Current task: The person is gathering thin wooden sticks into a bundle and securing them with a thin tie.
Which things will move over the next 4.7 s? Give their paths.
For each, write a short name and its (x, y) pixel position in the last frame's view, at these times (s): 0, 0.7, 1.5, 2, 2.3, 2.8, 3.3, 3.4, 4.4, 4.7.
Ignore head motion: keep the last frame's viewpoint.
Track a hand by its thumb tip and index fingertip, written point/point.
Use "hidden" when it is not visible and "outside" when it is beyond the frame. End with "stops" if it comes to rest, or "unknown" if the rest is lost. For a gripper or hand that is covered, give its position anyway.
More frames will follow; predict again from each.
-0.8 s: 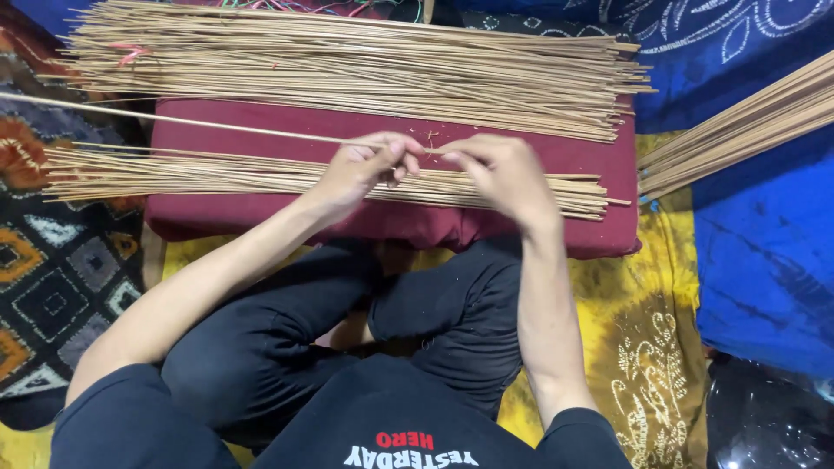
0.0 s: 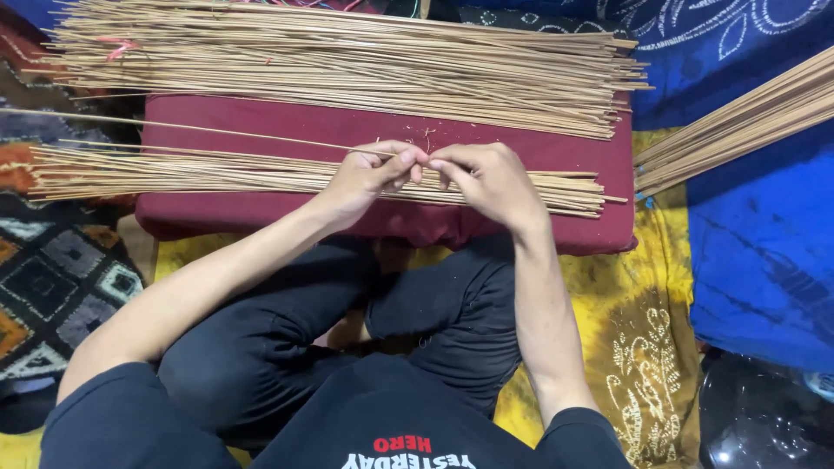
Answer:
single thin wooden stick: (228, 132) (226, 135) (229, 140) (227, 155) (230, 158) (229, 154) (227, 153) (227, 158) stops
left hand: (412, 153)/(425, 156) (406, 138)/(424, 142) (416, 152)/(437, 116) (403, 149)/(420, 149) (407, 157)/(421, 153) (407, 151)/(418, 148) (406, 154)/(417, 154) (403, 152)/(409, 150) (417, 162)/(418, 165) (416, 163)/(417, 167)
right hand: (440, 167)/(427, 171) (551, 95)/(528, 143) (468, 142)/(453, 170) (446, 156)/(438, 167) (449, 156)/(443, 165) (452, 141)/(462, 123) (442, 159)/(436, 154) (453, 154)/(449, 147) (450, 165)/(444, 152) (446, 168)/(440, 154)

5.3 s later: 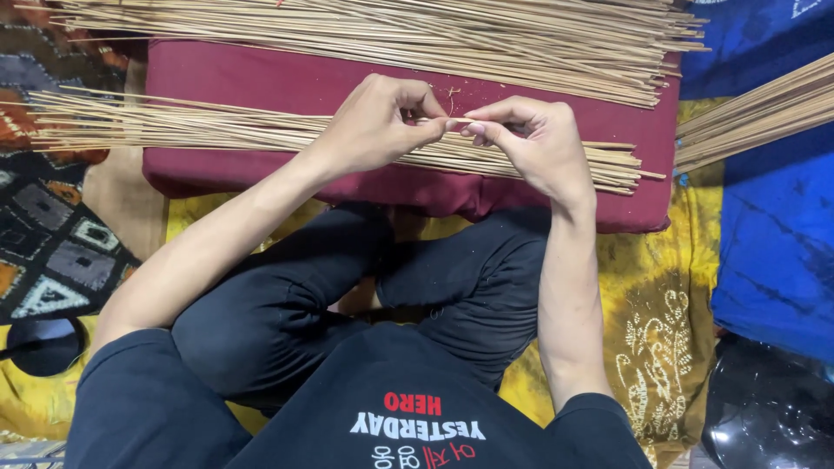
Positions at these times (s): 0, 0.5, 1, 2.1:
left hand: (444, 128)/(440, 133) (445, 131)/(432, 132) (436, 131)/(434, 131) (443, 132)/(452, 121)
right hand: (476, 131)/(471, 116) (472, 135)/(467, 120) (476, 134)/(471, 120) (474, 137)/(469, 133)

